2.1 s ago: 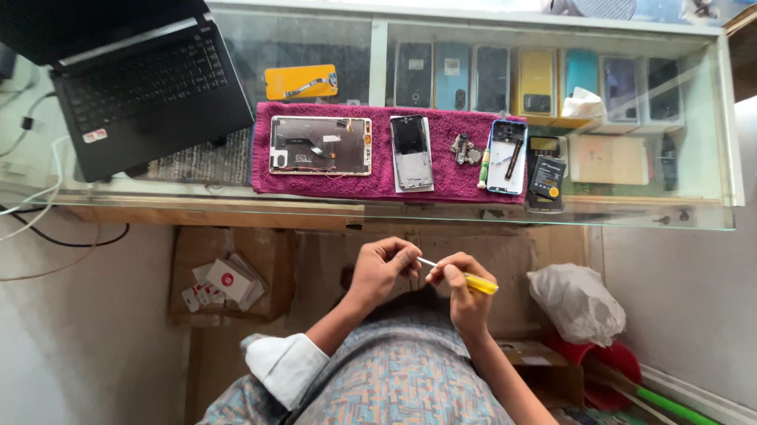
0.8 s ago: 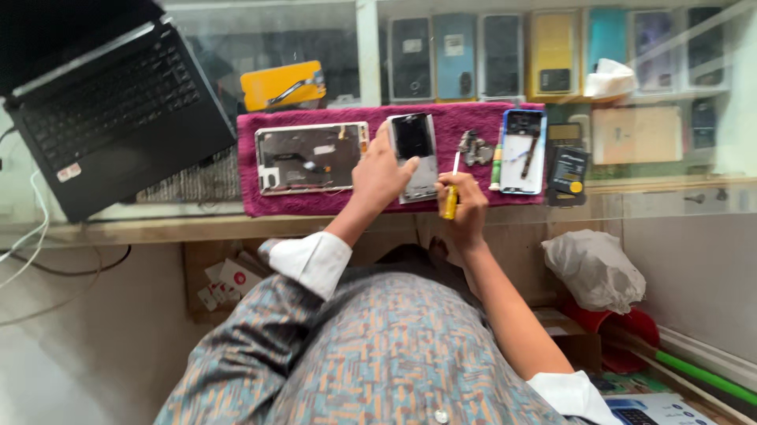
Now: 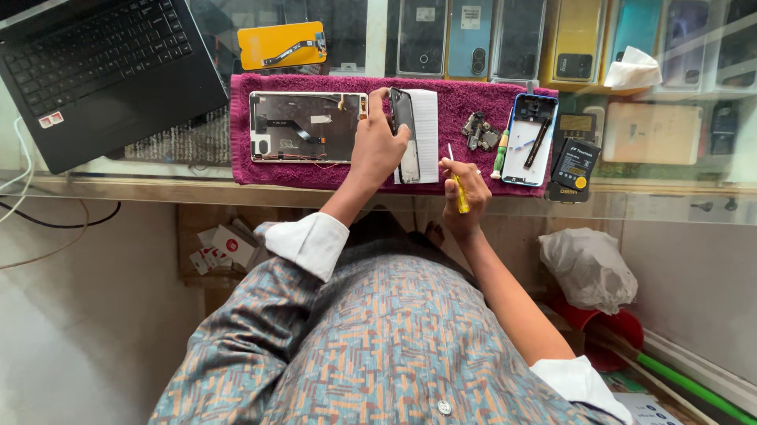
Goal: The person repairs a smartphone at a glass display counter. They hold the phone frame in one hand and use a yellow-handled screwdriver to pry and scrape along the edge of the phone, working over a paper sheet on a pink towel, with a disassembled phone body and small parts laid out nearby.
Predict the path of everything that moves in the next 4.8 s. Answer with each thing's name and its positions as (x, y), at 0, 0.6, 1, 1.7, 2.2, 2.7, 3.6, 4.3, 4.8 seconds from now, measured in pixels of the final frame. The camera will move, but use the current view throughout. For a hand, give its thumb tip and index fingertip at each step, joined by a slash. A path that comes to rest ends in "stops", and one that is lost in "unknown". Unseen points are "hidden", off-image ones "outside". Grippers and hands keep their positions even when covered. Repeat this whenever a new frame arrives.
yellow-handled screwdriver: (458, 184) (456, 188) (455, 215) (449, 214) (448, 216) (446, 214) (449, 214) stops
left hand: (404, 126)/(385, 88) (417, 136)/(392, 93) (417, 133)/(394, 99) stops
right hand: (448, 178)/(445, 161) (447, 171)/(446, 161) (446, 203)/(449, 188) (440, 199)/(444, 191) (439, 197)/(443, 192) (439, 197)/(441, 193) (441, 192)/(441, 190) stops

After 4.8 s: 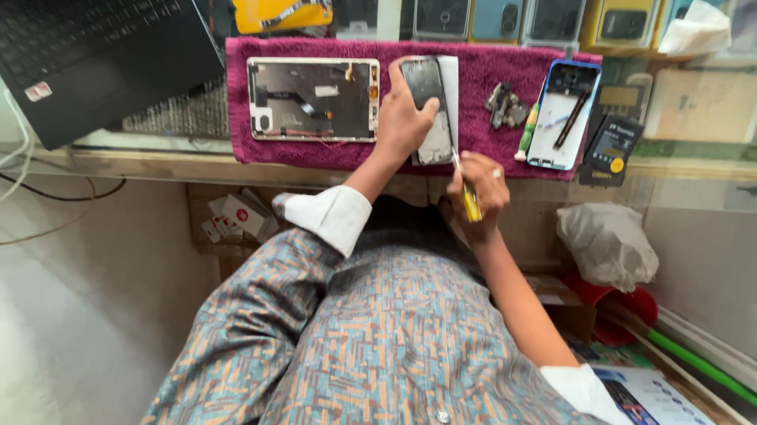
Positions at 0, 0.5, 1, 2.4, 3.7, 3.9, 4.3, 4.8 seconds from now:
yellow-handled screwdriver: (466, 190) (467, 191) (464, 180) (464, 182) (462, 179) (463, 175) (463, 181) (462, 174)

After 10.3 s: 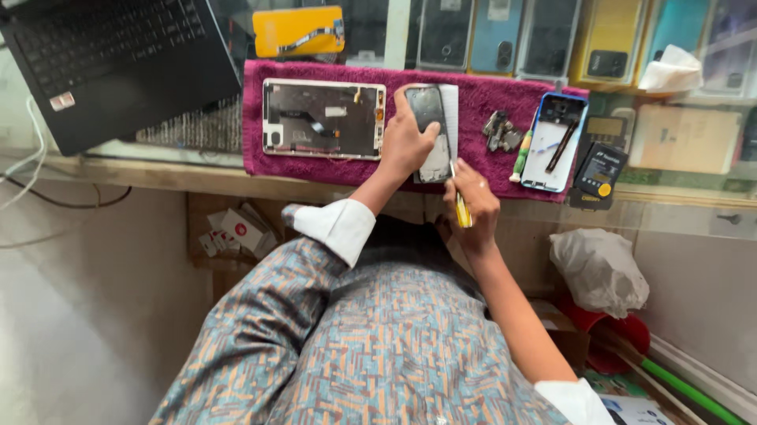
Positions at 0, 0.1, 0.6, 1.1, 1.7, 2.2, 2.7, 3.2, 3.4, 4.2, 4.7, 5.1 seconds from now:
yellow-handled screwdriver: (459, 197) (455, 182) (458, 192) (456, 181) (457, 194) (452, 175) (456, 191) (456, 187) (456, 175) (454, 176) (457, 188) (457, 187)

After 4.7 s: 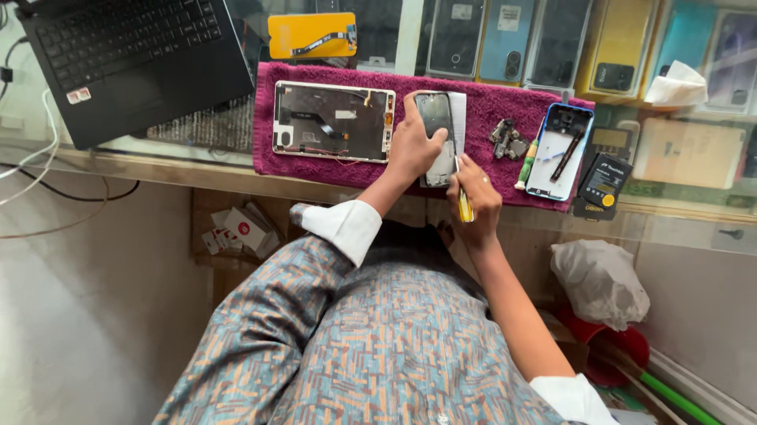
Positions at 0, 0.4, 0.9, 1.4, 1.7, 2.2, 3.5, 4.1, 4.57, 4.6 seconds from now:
yellow-handled screwdriver: (462, 194) (462, 193) (458, 177) (459, 184) (458, 176) (459, 186) (459, 181) (457, 170) (458, 183) (457, 184)

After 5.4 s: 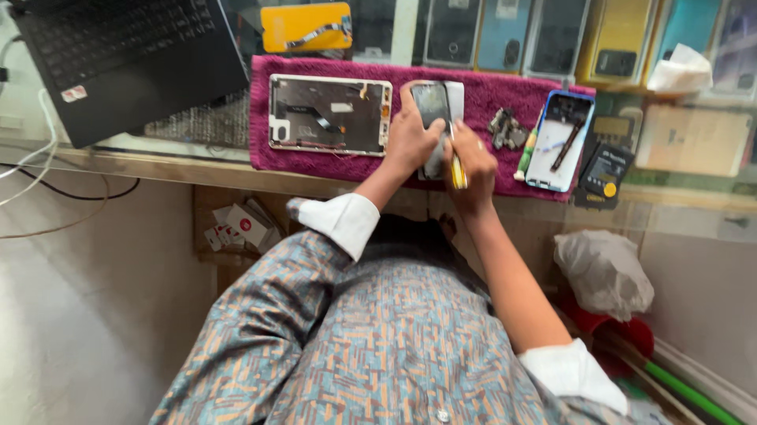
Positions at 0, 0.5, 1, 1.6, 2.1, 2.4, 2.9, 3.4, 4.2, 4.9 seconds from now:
yellow-handled screwdriver: (455, 161) (456, 157) (457, 168) (456, 150) (457, 163) (456, 160) (454, 153) (455, 143) stops
right hand: (450, 144)/(451, 137) (450, 142)/(451, 133) (448, 150)/(450, 143) (449, 139)/(450, 131) (450, 138)/(450, 128) (449, 138)/(450, 131) (449, 135)/(450, 128) (448, 132)/(449, 124) (444, 129)/(446, 123) (447, 127)/(449, 117)

